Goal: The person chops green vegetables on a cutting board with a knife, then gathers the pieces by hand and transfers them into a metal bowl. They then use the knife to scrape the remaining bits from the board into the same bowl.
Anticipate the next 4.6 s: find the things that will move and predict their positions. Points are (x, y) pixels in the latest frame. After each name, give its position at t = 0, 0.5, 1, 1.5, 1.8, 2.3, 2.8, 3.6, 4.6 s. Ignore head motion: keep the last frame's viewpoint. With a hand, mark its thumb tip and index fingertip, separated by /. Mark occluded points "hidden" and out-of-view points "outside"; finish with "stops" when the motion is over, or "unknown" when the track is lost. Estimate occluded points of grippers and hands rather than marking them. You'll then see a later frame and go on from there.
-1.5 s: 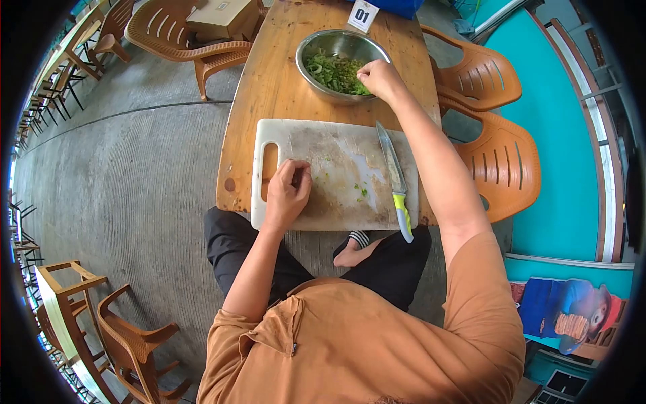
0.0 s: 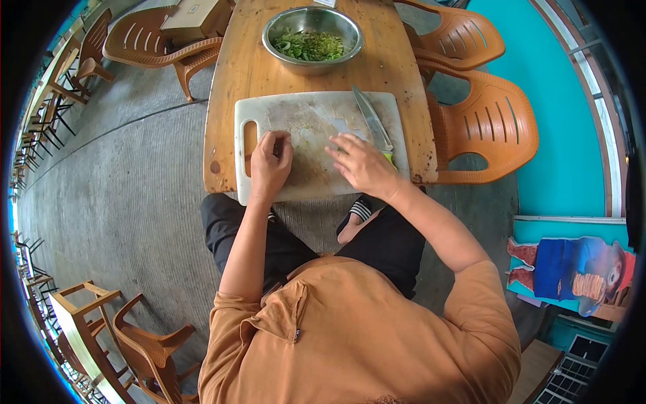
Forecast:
metal bowl of chopped greens: (312, 39) (312, 39) (312, 39) (312, 39) (312, 39) (312, 39) (312, 39) (312, 39) (310, 123)
left hand: (288, 138)/(285, 134) (287, 137)/(285, 134) (295, 117)/(291, 115) (301, 31)/(307, 31) (304, 36)/(299, 26) (305, 41)/(307, 34) (308, 39)/(313, 34) (304, 59)/(292, 69) (229, 136)/(229, 143)
right hand: (339, 160)/(332, 147) (351, 173)/(350, 170) (338, 25)/(336, 22) (317, 21)/(313, 21) (322, 35)/(319, 32) (381, 63)/(382, 63) (360, 25)/(363, 20) (365, 70)/(367, 77) (360, 134)/(356, 141)

